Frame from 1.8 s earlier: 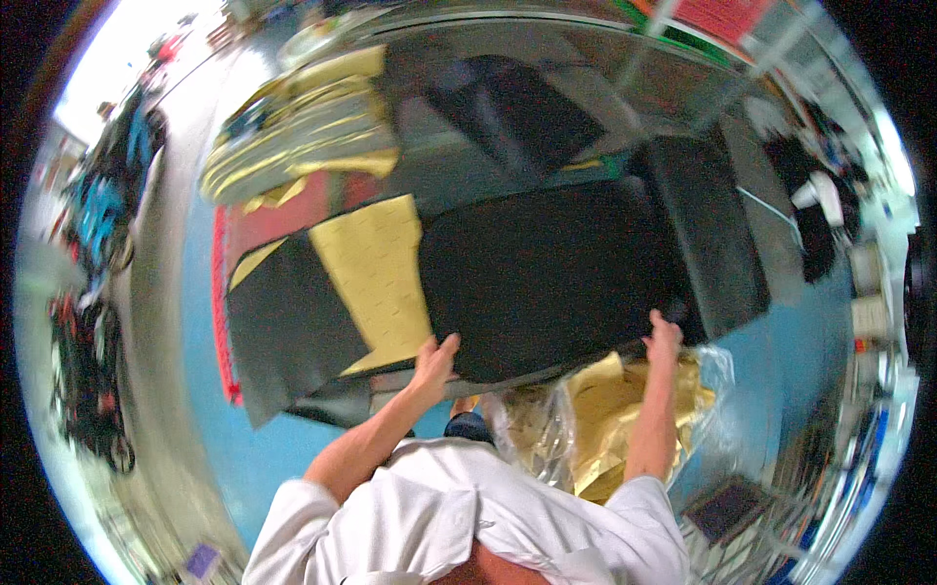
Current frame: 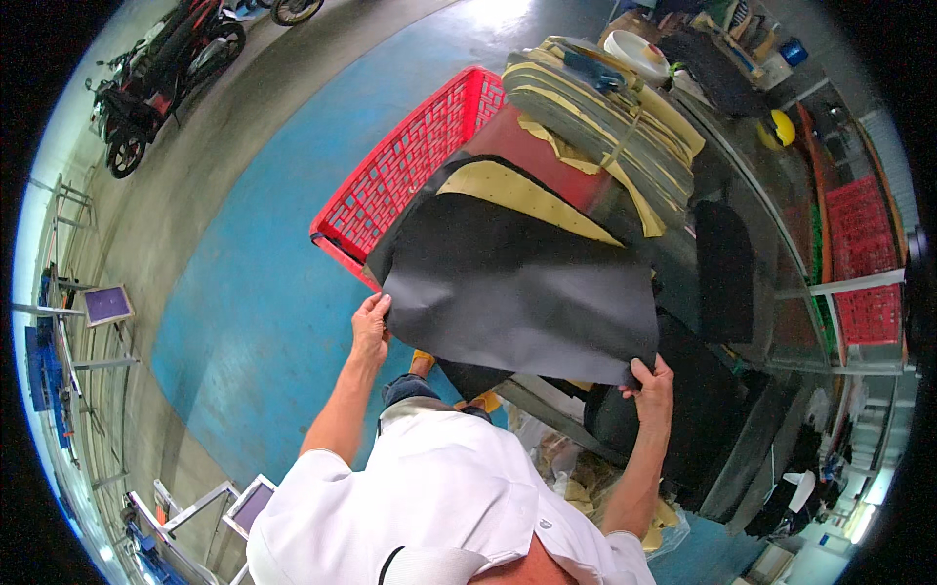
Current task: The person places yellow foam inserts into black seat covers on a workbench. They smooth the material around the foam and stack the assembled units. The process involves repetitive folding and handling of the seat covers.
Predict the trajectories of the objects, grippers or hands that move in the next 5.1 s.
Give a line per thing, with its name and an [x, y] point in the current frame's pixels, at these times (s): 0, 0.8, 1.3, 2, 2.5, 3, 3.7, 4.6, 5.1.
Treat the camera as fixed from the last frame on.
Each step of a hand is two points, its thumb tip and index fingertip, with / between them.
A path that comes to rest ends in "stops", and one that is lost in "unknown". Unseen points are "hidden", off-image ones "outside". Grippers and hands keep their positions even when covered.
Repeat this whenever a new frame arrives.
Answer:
black seat cover sheet: [520, 292] [715, 381] [657, 397] stops
yellow perforated paper sheet: [520, 196] [520, 196] [520, 196] [520, 196] [520, 196] [529, 267] [527, 261] [530, 266] [564, 274]
left hand: [380, 294]/[392, 294] [620, 353]/[618, 353] [596, 392]/[587, 396] [576, 381]/[567, 379] [421, 262]/[408, 253] [425, 251]/[410, 242] [424, 245]/[421, 237] [417, 232]/[413, 229] [508, 243]/[508, 245]
right hand: [634, 358]/[631, 351] [758, 466]/[759, 463] [681, 467]/[678, 471] [689, 476]/[695, 482] [538, 368]/[558, 344] [518, 364]/[545, 330] [520, 365]/[549, 330] [516, 362]/[547, 330] [519, 344]/[569, 305]

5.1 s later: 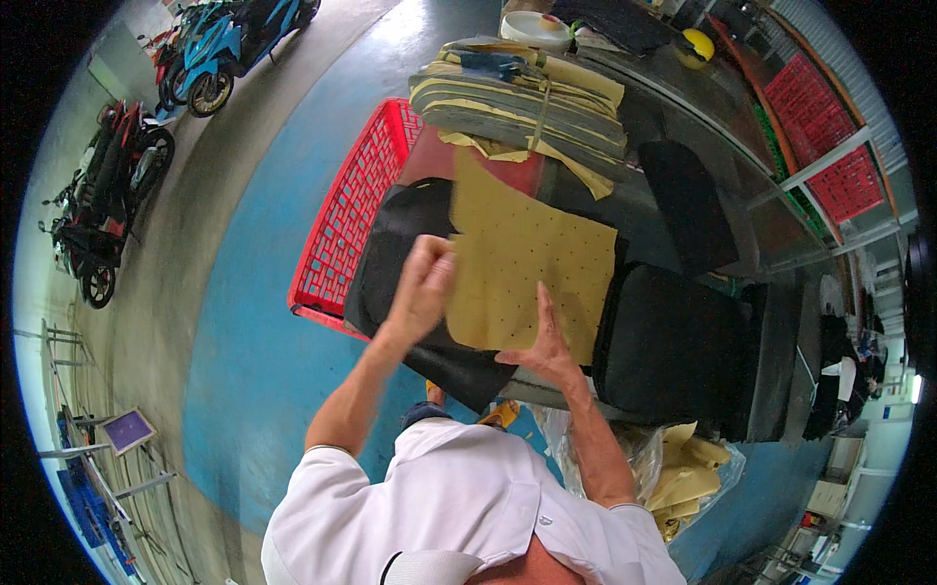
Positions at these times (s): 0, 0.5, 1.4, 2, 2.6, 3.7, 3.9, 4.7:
yellow perforated paper sheet: [524, 266] [664, 304] [604, 358] [682, 487] [686, 471] stops
stack of black seat cover sheets: [403, 241] [403, 241] [403, 241] [496, 280] stops
left hand: [456, 257]/[457, 259] [582, 383]/[586, 304] [635, 397]/[633, 385] [397, 297]/[396, 302] [411, 294]/[411, 300] [405, 302]/[405, 306] stops
right hand: [507, 346]/[542, 293] [660, 364]/[657, 338] [629, 405]/[651, 375] [668, 510]/[687, 506] [650, 462]/[671, 450] [662, 455]/[676, 457] [661, 457]/[675, 457] [667, 463]/[686, 464]

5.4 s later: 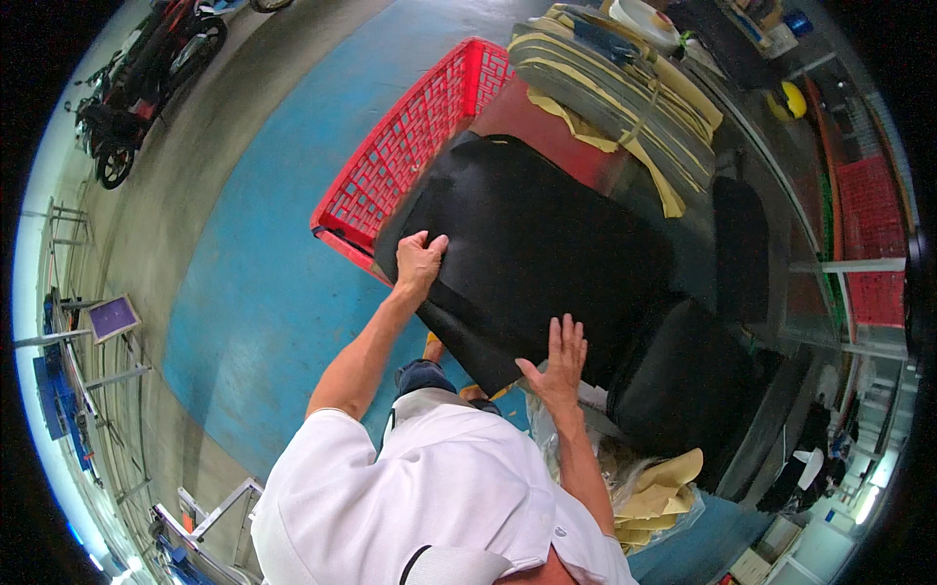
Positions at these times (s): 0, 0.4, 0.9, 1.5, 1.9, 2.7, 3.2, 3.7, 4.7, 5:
yellow perforated paper sheet: hidden hidden hidden hidden hidden [520, 155] [520, 155] [484, 227] [489, 220] [490, 219]
left hand: [442, 240]/[440, 245] [442, 247]/[441, 254] [438, 250]/[438, 254] [422, 249]/[414, 240] [504, 278]/[498, 237] [500, 284]/[492, 243] unknown
right hand: [530, 360]/[561, 323] [522, 343]/[539, 312] [533, 345]/[536, 312] [513, 340]/[532, 309] [552, 211]/[563, 183] [545, 196]/[558, 174] [549, 203]/[554, 185] [563, 233]/[561, 212] [558, 228]/[559, 201] [547, 223]/[555, 198]

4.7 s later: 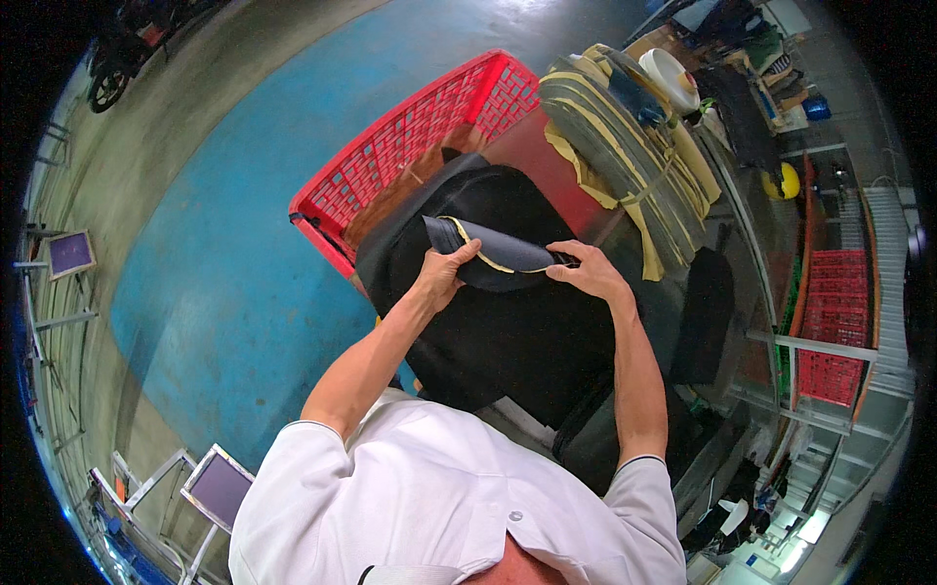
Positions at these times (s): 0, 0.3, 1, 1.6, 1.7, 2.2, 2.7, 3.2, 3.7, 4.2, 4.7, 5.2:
stack of black seat cover sheets: [512, 314] [508, 310] [504, 309] [498, 317] [500, 316] [500, 318] [502, 314] [508, 311] [509, 311] [503, 325] [497, 294] [507, 302]
yellow perforated paper sheet: [486, 259] [488, 258] [490, 250] [498, 242] [499, 241] [498, 238] [491, 234] [507, 227] [705, 363] stops
left hand: [478, 241]/[475, 237] [481, 250]/[477, 240] [483, 249]/[478, 238] [486, 254]/[481, 245] [488, 253]/[484, 245] [487, 252]/[483, 244] [486, 253]/[481, 244] [491, 243]/[471, 249] [493, 239]/[483, 242] [446, 282]/[447, 241] [436, 233]/[428, 238] [416, 218]/[411, 216]
right hand: [547, 277]/[552, 249] [539, 271]/[549, 245] [533, 263]/[548, 236] [525, 285]/[527, 237] [532, 283]/[528, 242] [520, 286]/[519, 246] [526, 250]/[524, 241] [541, 222]/[545, 218] [540, 268]/[530, 233] [581, 266]/[566, 249] [564, 259]/[564, 252] [538, 421]/[529, 426]

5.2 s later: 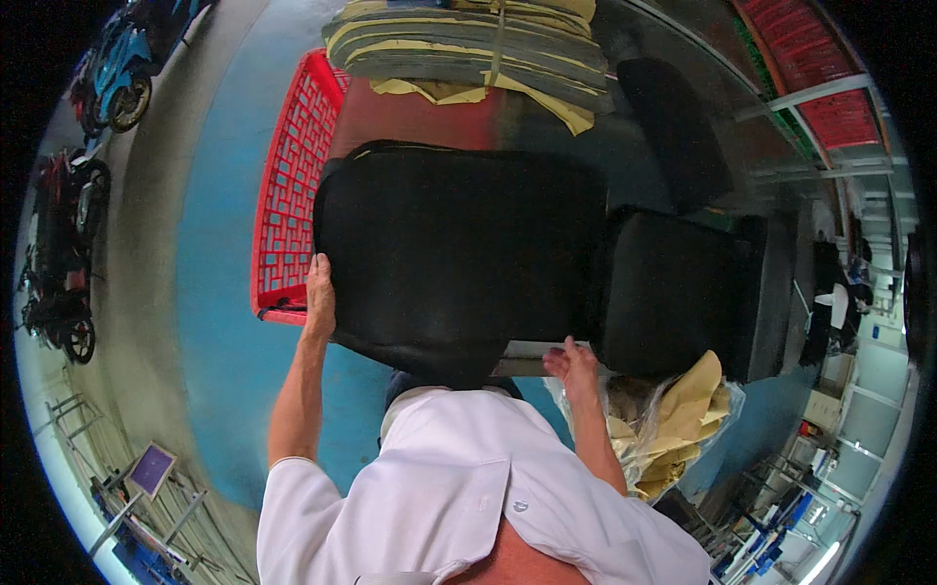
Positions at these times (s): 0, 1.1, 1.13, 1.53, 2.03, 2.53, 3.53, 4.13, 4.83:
stack of black seat cover sheets: [461, 252] [459, 254] [451, 252] [437, 252] [440, 252] [434, 254] [424, 246] stops
left hand: [324, 252]/[330, 248] [332, 270]/[324, 261] [325, 269]/[319, 260] [297, 264]/[312, 267] [282, 262]/[306, 259] [282, 268]/[306, 264] stops
right hand: [568, 339]/[565, 346] [570, 328]/[561, 339] [569, 331]/[560, 342] [545, 331]/[577, 319] [550, 314]/[566, 310] [556, 305]/[565, 305] [525, 252]/[532, 247] [537, 247]/[547, 243] [545, 256]/[559, 252]

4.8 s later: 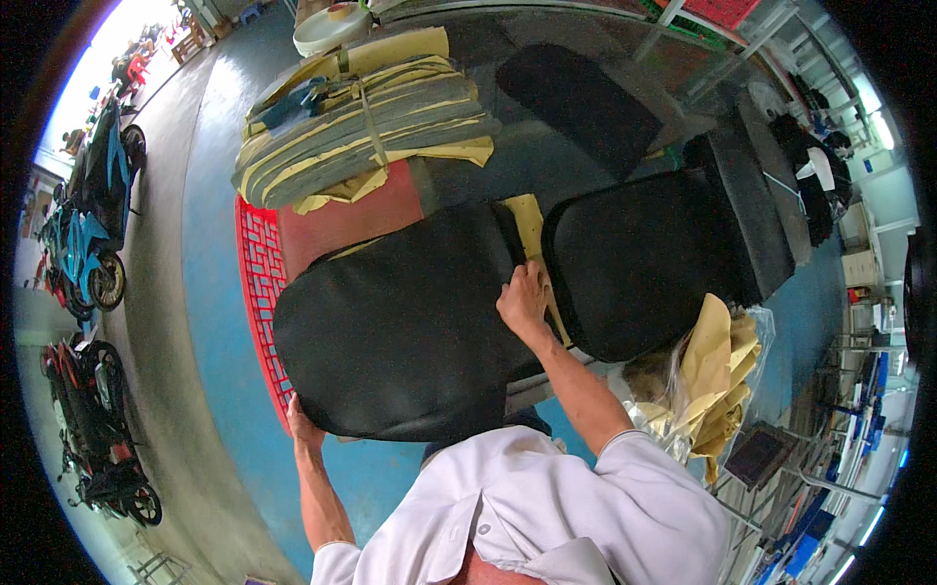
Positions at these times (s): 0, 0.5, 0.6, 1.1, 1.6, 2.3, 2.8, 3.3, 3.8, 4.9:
right hand: [506, 288]/[517, 278] [504, 286]/[519, 270] [503, 287]/[517, 268] [470, 296]/[480, 281] [490, 282]/[500, 271] [487, 285]/[499, 270] [498, 281]/[510, 270] [495, 279]/[508, 265] [436, 330]/[443, 323] [490, 276]/[499, 258]

